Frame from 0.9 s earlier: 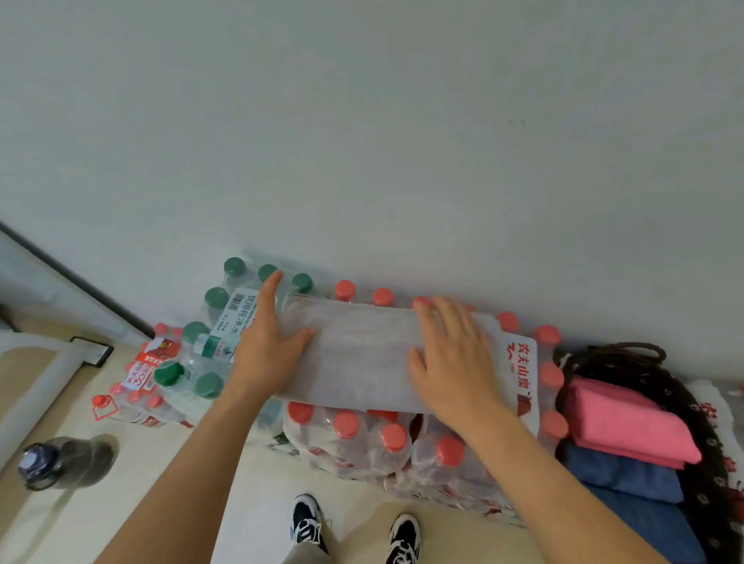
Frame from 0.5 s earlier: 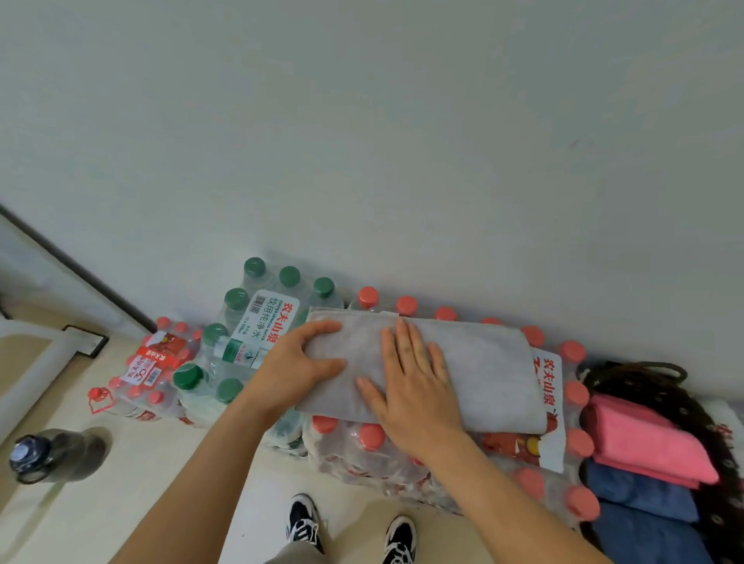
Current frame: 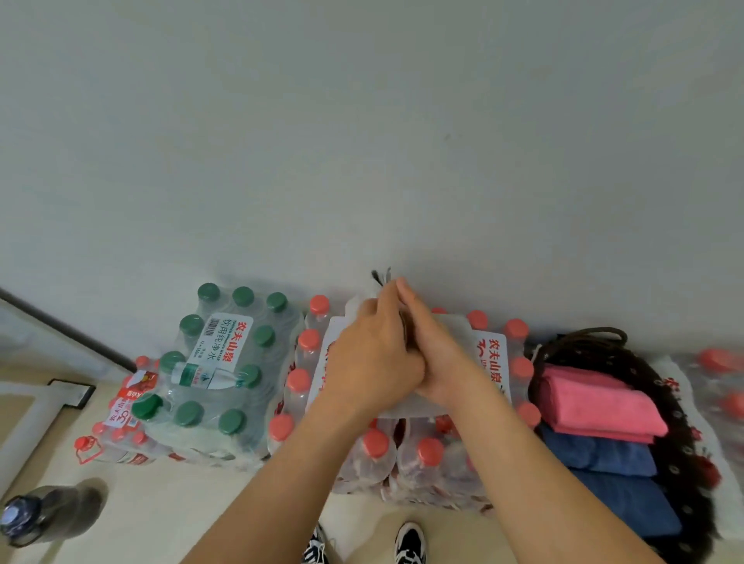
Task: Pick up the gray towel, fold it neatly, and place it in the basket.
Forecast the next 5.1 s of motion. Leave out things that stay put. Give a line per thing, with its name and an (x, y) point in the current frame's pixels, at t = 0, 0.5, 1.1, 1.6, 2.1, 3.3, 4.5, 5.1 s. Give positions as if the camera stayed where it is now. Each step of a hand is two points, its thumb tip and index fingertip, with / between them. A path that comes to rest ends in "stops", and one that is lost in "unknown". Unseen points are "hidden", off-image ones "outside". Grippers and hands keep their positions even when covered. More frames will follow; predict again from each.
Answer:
gray towel: (409, 358) (415, 348) (422, 359) (418, 360) (347, 337) (353, 384) (358, 368) (373, 377)
left hand: (405, 341)/(402, 284) (389, 415)/(396, 353) (408, 387)/(424, 334) (404, 371)/(404, 357) (353, 366)/(348, 339) (331, 411)/(332, 388) (330, 360)/(324, 330) (329, 353)/(330, 335)
right hand: (391, 284)/(364, 310) (438, 337)/(425, 327) (455, 348)/(464, 302) (427, 361)/(433, 317) (367, 385)/(361, 331) (383, 390)/(377, 372) (381, 335)/(386, 331) (402, 360)/(393, 348)

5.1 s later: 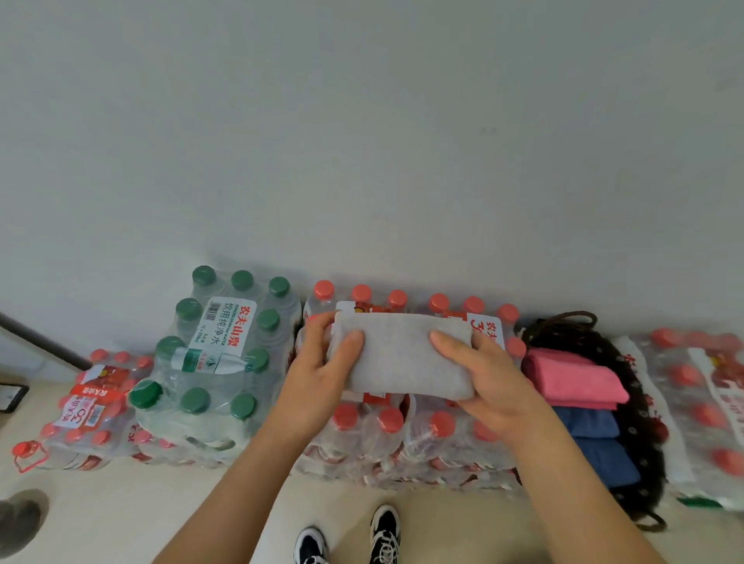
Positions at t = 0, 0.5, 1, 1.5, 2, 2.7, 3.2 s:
gray towel: (402, 355) (605, 421) (609, 445) (601, 444) (603, 444) (607, 442) (611, 442)
left hand: (362, 332)/(357, 315) (558, 397)/(593, 371) (586, 437)/(586, 410) (587, 443)/(586, 406) (604, 451)/(583, 408) (623, 442)/(611, 391) (630, 435)/(602, 391)
right hand: (431, 338)/(415, 328) (615, 402)/(600, 387) (621, 432)/(621, 420) (605, 424)/(610, 404) (635, 479)/(639, 484) (637, 492)/(629, 471) (639, 489)/(633, 478)

